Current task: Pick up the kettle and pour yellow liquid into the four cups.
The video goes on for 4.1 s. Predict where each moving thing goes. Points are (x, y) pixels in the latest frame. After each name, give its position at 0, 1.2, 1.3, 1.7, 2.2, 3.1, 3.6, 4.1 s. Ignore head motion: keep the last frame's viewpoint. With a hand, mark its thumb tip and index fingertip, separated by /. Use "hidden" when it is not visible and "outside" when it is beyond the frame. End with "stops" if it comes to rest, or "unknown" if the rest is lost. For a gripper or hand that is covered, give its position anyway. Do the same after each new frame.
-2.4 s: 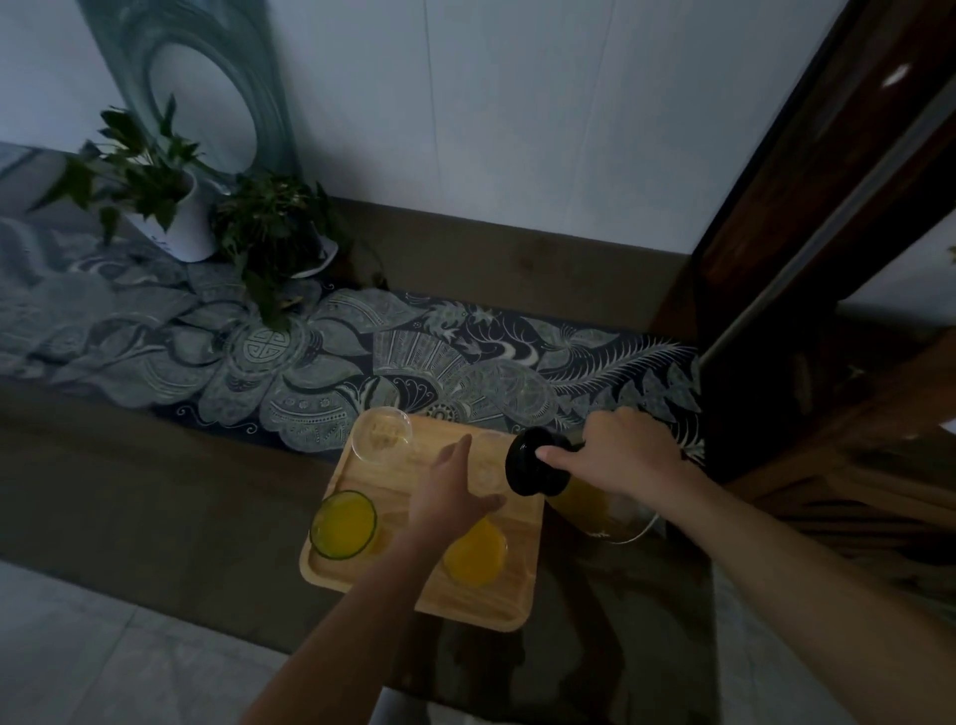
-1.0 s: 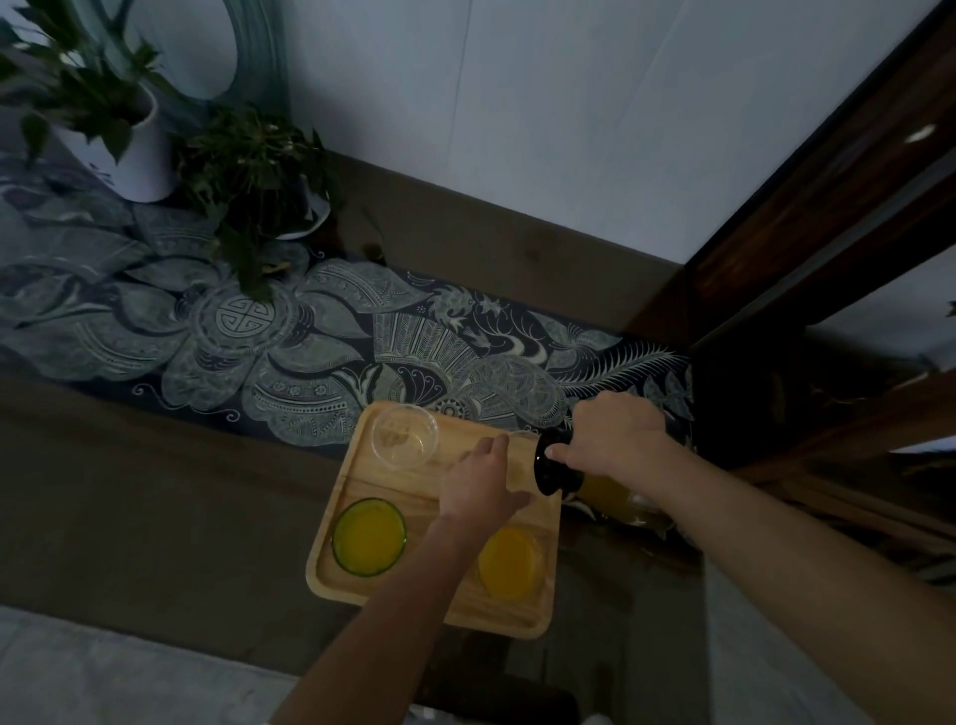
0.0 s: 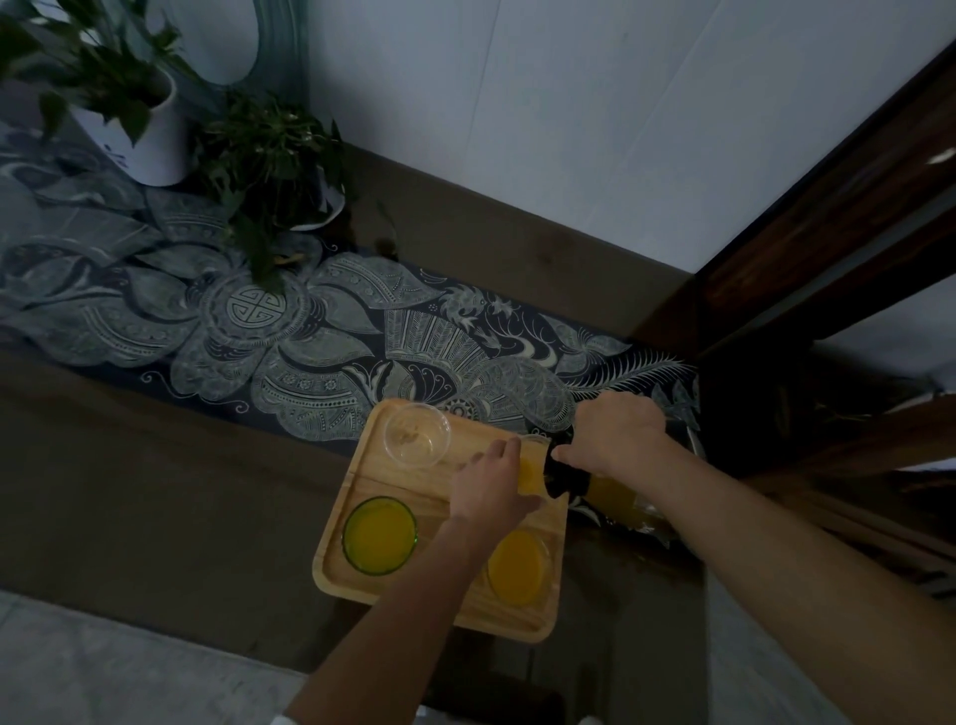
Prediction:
glass kettle with black lid and handle: (612, 484) (613, 477) (614, 476) (614, 476) (606, 471) (607, 470) (618, 491) (639, 504)
right hand: (553, 445)/(591, 424) (550, 443)/(584, 422) (550, 442)/(584, 421) (546, 441)/(584, 424) (544, 438)/(578, 424) (546, 431)/(592, 416) (570, 437)/(626, 439) (613, 453)/(678, 486)

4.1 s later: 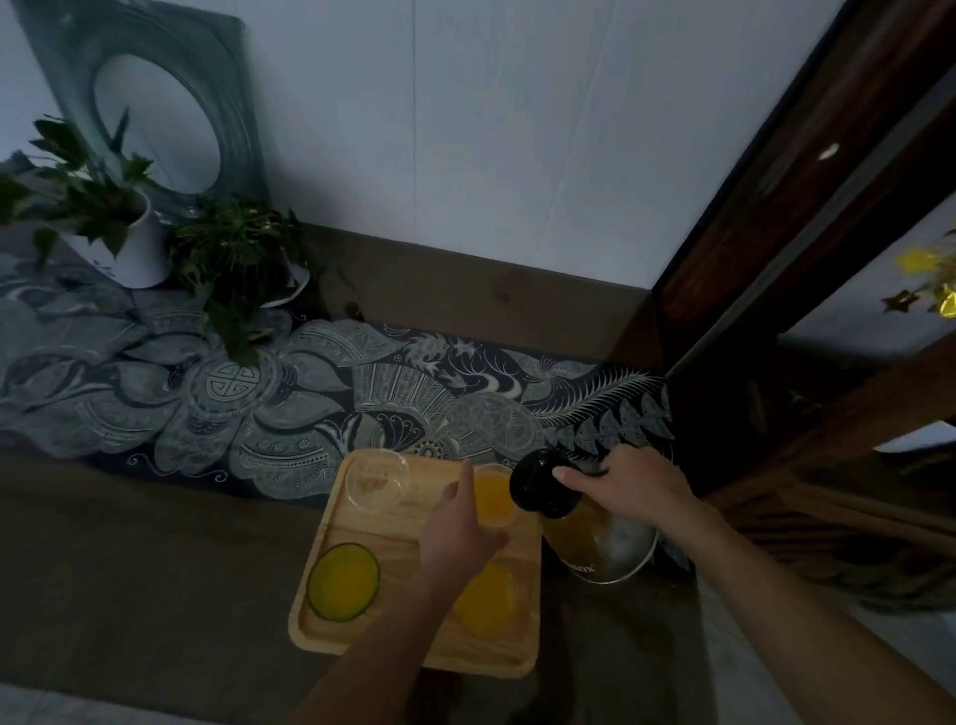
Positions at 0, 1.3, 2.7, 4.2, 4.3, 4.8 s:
glass kettle with black lid and handle: (584, 517) (443, 422) (408, 420) (399, 421) stops
left hand: (510, 531)/(464, 456) (394, 499)/(355, 443) stops
right hand: (552, 470)/(620, 494) (399, 429)/(453, 403) (357, 446)/(384, 418) (346, 449)/(374, 417) stops

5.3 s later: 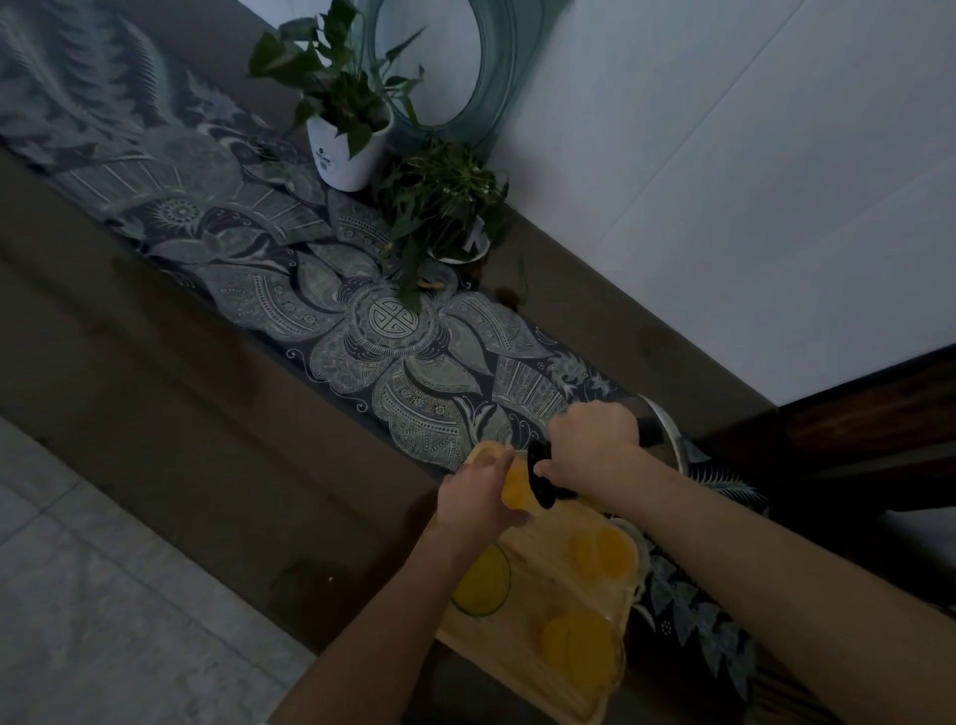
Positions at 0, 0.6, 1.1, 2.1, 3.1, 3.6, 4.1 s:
right hand: (540, 454)/(567, 441) (543, 452)/(567, 435) (542, 446)/(568, 434) (536, 446)/(563, 426) (538, 444)/(563, 429) (533, 446)/(562, 422) (545, 460)/(592, 443)

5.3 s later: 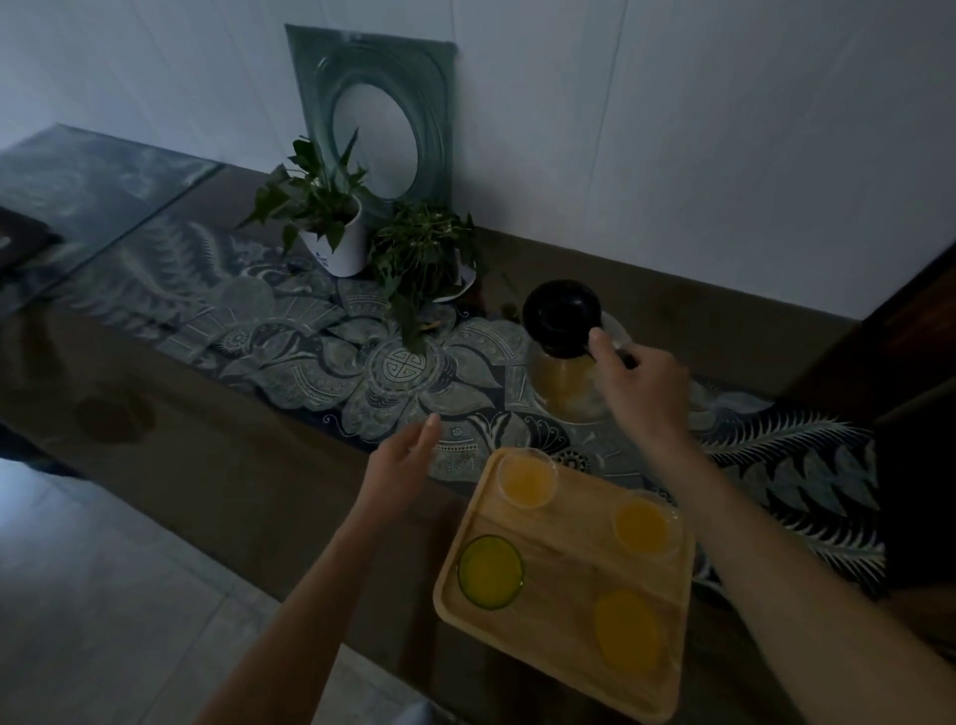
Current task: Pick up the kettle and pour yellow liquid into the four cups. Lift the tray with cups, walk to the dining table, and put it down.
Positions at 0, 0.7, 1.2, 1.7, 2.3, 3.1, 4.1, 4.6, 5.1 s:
glass kettle with black lid and handle: (574, 354) (385, 446) (375, 471) (370, 470) (370, 470) (370, 470) (370, 470) (370, 470) hidden
wooden tray with four cups: (569, 578) (569, 578) (569, 578) (569, 578) (559, 571) (562, 570) (601, 569) (692, 655) outside
left hand: (438, 419)/(450, 438) (328, 447)/(346, 461) (313, 459)/(334, 475) (292, 568)/(297, 587) (454, 540)/(447, 528) (471, 522)/(471, 515) (506, 503)/(508, 496) (592, 517)/(610, 514) outside
right hand: (596, 331)/(606, 389) (334, 470)/(327, 465) (310, 490)/(309, 483) (413, 547)/(416, 559) (672, 606)/(683, 609) (675, 599)/(682, 606) (740, 621)/(749, 624) outside outside

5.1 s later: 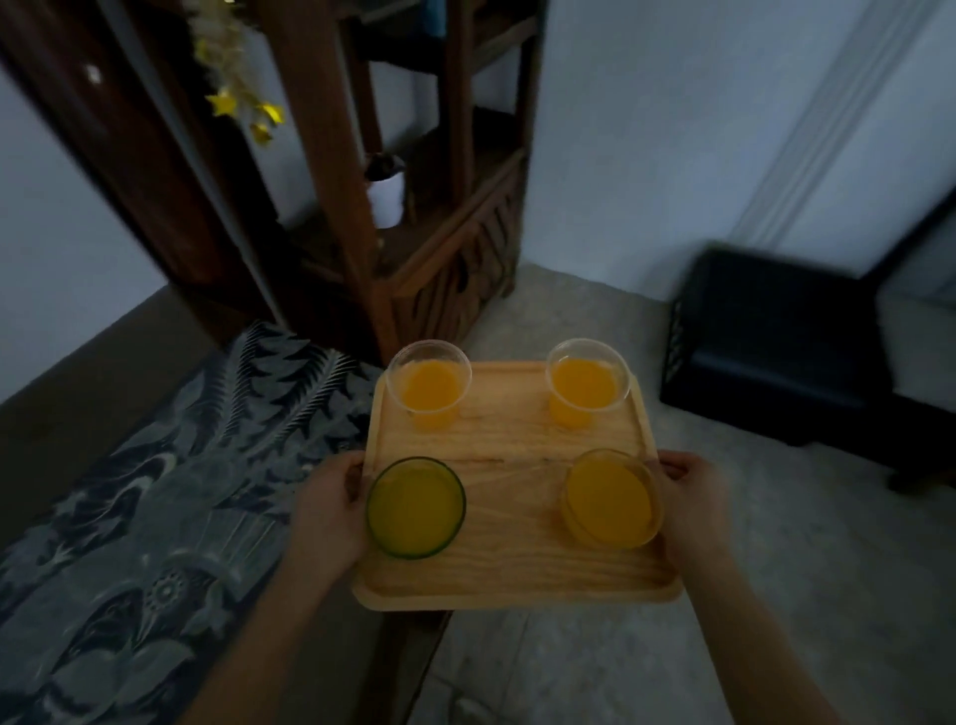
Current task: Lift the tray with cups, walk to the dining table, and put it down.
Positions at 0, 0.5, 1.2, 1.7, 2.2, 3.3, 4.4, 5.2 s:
wooden tray with four cups: (514, 483) (814, 599) outside outside outside hidden outside outside
left hand: (372, 480)/(381, 466) (630, 512)/(641, 498) outside outside outside outside outside outside
right hand: (642, 452)/(647, 454) outside outside outside unknown

